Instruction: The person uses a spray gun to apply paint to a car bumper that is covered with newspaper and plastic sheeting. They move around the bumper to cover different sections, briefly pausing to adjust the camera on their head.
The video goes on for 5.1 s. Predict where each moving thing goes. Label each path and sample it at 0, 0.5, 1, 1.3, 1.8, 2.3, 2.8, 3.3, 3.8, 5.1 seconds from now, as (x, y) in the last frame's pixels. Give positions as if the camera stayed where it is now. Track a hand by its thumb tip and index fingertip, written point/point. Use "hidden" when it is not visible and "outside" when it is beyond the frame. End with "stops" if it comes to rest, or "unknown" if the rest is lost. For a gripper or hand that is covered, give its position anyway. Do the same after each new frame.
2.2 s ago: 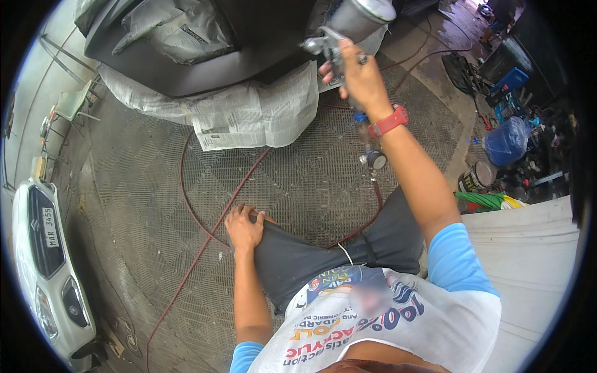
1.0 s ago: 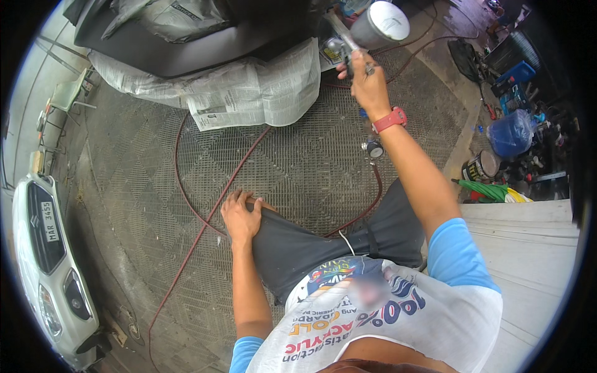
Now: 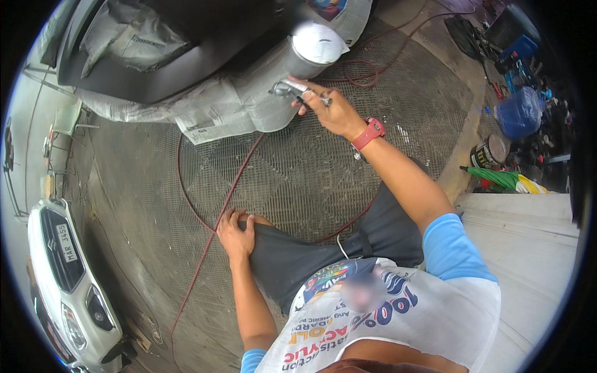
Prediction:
silver spray gun with paint cup and air hose: (298, 84) (333, 15) (383, 0) outside outside (217, 55) (135, 143) (188, 176) (217, 142) (196, 150)
left hand: (250, 217)/(242, 212) (248, 222)/(239, 217) (248, 224)/(238, 219) (251, 221)/(241, 216) (253, 211)/(244, 205) (258, 205)/(249, 198) (167, 176)/(159, 159) (186, 182)/(200, 168) (221, 146)/(228, 145) (192, 153)/(205, 138)
right hand: (303, 93)/(291, 78) (338, 18)/(321, 10) outside outside outside (205, 66)/(217, 62) (124, 184)/(142, 127) (306, 185)/(308, 151) (396, 187)/(399, 168) (400, 186)/(402, 169)

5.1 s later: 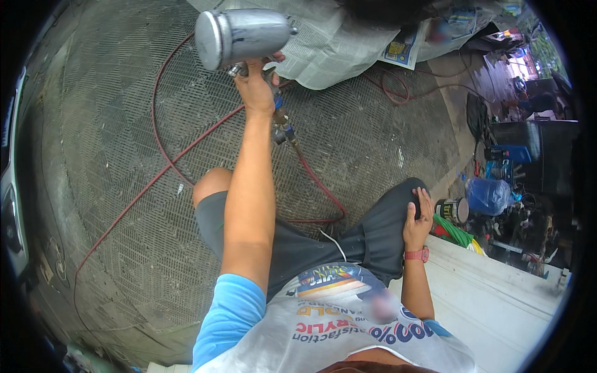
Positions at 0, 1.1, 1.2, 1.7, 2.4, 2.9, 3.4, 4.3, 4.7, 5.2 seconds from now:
silver spray gun with paint cup and air hose: (247, 51) (266, 6) outside outside outside outside outside hidden hidden hidden
left hand: (246, 50)/(266, 46) (258, 4)/(277, 24) outside/(271, 19) outside outside outside outside unknown
right hand: (412, 202)/(418, 189) (407, 198)/(415, 185) (407, 198)/(415, 185) (401, 194)/(411, 180) stops

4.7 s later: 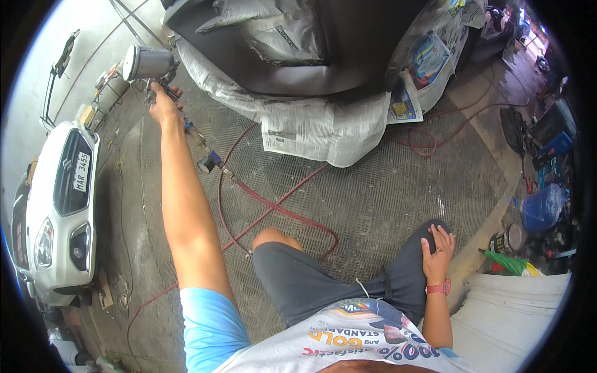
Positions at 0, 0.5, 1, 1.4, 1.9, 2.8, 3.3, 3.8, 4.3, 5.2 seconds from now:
silver spray gun with paint cup and air hose: (155, 76) (162, 60) (154, 50) (210, 27) (185, 26) (198, 12) (192, 10) (262, 85) (391, 120) (342, 117)
left hand: (155, 82)/(168, 84) (153, 63)/(175, 60) (151, 54)/(167, 55) (202, 30)/(232, 33) (178, 31)/(202, 31) (192, 16)/(214, 22) (182, 17)/(219, 10) (255, 95)/(279, 100) (358, 147)/(366, 127) (340, 179)/(348, 176)
right hand: (425, 242)/(433, 227) (424, 241)/(433, 226) (423, 240)/(432, 227) (420, 238)/(429, 225) (422, 239)/(431, 225) (419, 237)/(428, 224) (418, 237)/(428, 224) (420, 234)/(429, 221) (375, 148)/(391, 112) (345, 129)/(339, 108)

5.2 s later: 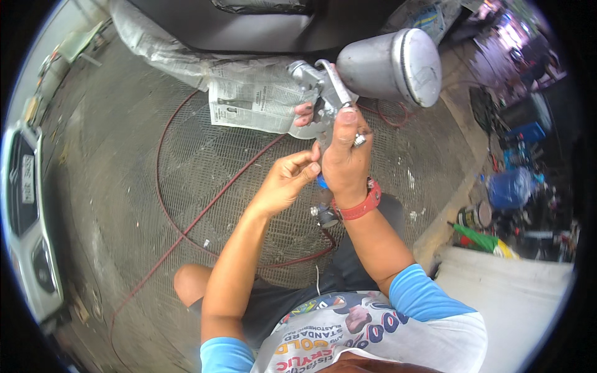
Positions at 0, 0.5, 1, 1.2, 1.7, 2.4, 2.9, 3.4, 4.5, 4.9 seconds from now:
silver spray gun with paint cup and air hose: (338, 86) (310, 50) (297, 25) (304, 30) (297, 3) outside outside hidden (104, 20) outside
left hand: (318, 165)/(326, 158) (271, 226)/(271, 207) (260, 210)/(260, 194) (258, 207)/(257, 191) (262, 206)/(262, 190) (263, 206)/(263, 190) (263, 206)/(264, 190) (261, 205)/(262, 189) (253, 201)/(256, 183) (256, 198)/(259, 181)
right hand: (345, 105)/(329, 73) (284, 61)/(321, 42) (263, 36)/(312, 21) (271, 35)/(314, 27) (257, 12)/(314, 1) outside outside unknown

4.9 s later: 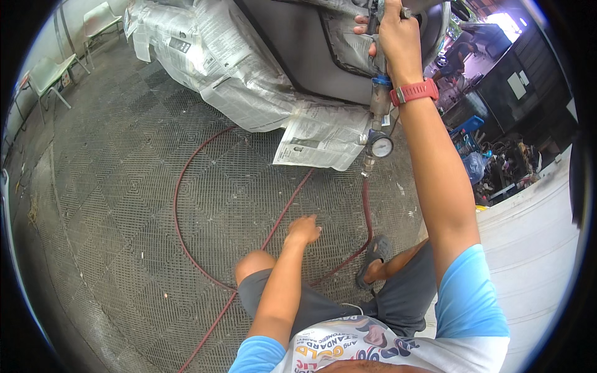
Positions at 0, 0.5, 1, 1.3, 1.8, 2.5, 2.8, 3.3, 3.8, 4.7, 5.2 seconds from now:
silver spray gun with paint cup and air hose: (381, 19) (297, 33) (373, 46) (305, 49) (378, 74) (398, 108) (333, 110) (331, 149) (381, 144) (353, 153) (386, 148)
left hand: (319, 228)/(312, 215) (310, 229)/(303, 217) (309, 230)/(303, 217) (306, 231)/(301, 218) (307, 231)/(300, 217) (309, 231)/(302, 217) (307, 232)/(301, 218) (292, 233)/(289, 220) (292, 230)/(290, 216) stops
right hand: outside/(365, 4) outside/(282, 15) (375, 45)/(353, 47) (318, 43)/(297, 40) (381, 77)/(360, 80) (399, 112)/(383, 108) (333, 125)/(327, 106) (322, 162)/(327, 138) (374, 152)/(375, 138) (348, 160)/(355, 140) (390, 147)/(376, 142)

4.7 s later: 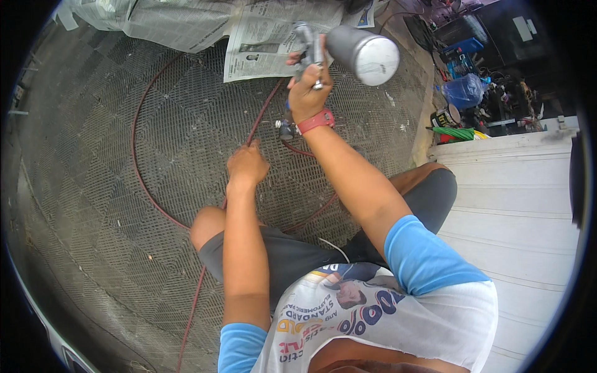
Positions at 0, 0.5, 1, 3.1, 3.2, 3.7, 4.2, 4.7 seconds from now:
silver spray gun with paint cup and air hose: (322, 51) (370, 47) (316, 26) outside outside hidden hidden hidden
left hand: (260, 159)/(255, 139) (263, 157)/(258, 138) (258, 158)/(255, 137) (261, 177)/(250, 158) (266, 178)/(256, 157) (310, 322)/(290, 307) outside outside/(163, 371)
right hand: (314, 61)/(324, 36) (376, 46)/(356, 40) (317, 34)/(292, 39) outside outside unknown

